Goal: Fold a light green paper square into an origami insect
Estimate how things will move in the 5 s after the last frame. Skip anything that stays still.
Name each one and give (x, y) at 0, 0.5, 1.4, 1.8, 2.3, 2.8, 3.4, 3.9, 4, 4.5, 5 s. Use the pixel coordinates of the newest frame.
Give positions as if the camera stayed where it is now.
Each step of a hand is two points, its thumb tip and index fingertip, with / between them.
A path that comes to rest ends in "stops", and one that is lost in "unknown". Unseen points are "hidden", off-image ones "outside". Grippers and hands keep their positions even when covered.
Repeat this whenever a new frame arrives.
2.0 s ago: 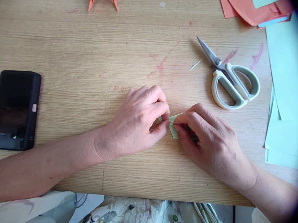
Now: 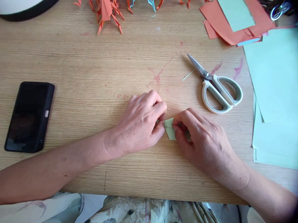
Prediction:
light green folded origami paper: (171, 129) (173, 130) (178, 125) (178, 126) (182, 123) (185, 123) (195, 128) (201, 147) (201, 148) (198, 145) (196, 145)
left hand: (159, 120)/(160, 123) (160, 120)/(161, 122) (157, 121)/(160, 122) (157, 120)/(161, 121) (156, 116)/(161, 117) (169, 119)/(165, 114) (187, 125)/(182, 124) (191, 139)/(200, 138) (189, 137)/(199, 138) (188, 135)/(190, 141) (186, 133)/(186, 138)
right hand: (180, 126)/(178, 130) (182, 127)/(173, 129) (188, 138)/(176, 135) (190, 140)/(186, 145) unknown

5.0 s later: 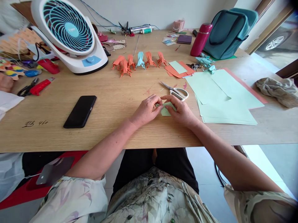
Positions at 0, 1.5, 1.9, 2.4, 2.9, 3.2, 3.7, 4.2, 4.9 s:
light green folded origami paper: (166, 110) (162, 108) (162, 108) (161, 105) (162, 111) (163, 109) (163, 108) (165, 107) (164, 109)
left hand: (161, 106)/(161, 107) (166, 101)/(159, 104) (166, 102)/(160, 104) (166, 99)/(158, 104) (171, 105)/(163, 109) (170, 107)/(166, 107) (170, 105)/(164, 109) (169, 106)/(161, 101) (170, 106)/(162, 99)
right hand: (168, 107)/(161, 100) (160, 106)/(166, 110) (161, 105)/(165, 111) (160, 104)/(161, 110) (168, 97)/(168, 100) (169, 97)/(171, 100) (165, 101)/(168, 98) (164, 103)/(170, 107) (165, 99)/(172, 107)

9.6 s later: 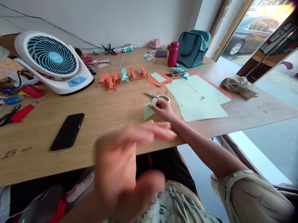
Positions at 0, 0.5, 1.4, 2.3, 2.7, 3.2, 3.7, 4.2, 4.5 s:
light green folded origami paper: (149, 110) (148, 110) (149, 108) (147, 111) (148, 111) (153, 107) (145, 106) (146, 108) (148, 112)
right hand: (148, 105)/(156, 108) (147, 105)/(155, 108) (148, 103)/(157, 107) (146, 106)/(156, 110) (146, 106)/(157, 110) (150, 102)/(158, 108) (153, 99)/(148, 105) (148, 104)/(152, 103) (146, 108)/(152, 109)

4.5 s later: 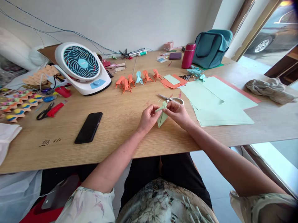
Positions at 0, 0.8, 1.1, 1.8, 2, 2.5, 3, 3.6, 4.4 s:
light green folded origami paper: (162, 115) (160, 122) (161, 122) (162, 123) (163, 123) (163, 123) (162, 124) (163, 123) (165, 122)

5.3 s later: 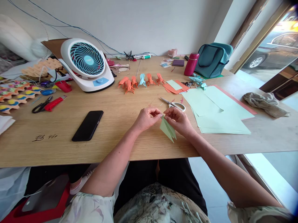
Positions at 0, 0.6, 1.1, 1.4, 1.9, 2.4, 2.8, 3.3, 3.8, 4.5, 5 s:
light green folded origami paper: (168, 129) (167, 129) (168, 129) (168, 127) (168, 128) (166, 122) (165, 123) (166, 121) (165, 122) (169, 117) (163, 113)
left hand: (163, 115)/(161, 118) (162, 116)/(161, 118) (164, 115)/(161, 118) (163, 111)/(161, 116) (164, 114)/(159, 118) (161, 110)/(160, 114) (162, 111)/(159, 115) (159, 108)/(161, 114) (160, 112)/(157, 117) (169, 117)/(163, 117) (164, 112)/(158, 115)
right hand: (164, 117)/(165, 114) (163, 117)/(164, 115) (163, 117)/(164, 115) (165, 115)/(166, 112) (164, 116)/(165, 112) (161, 119)/(163, 120) (161, 120)/(163, 122) (161, 118)/(164, 120) (161, 119)/(164, 121) (166, 113)/(169, 116) (165, 113)/(169, 120)

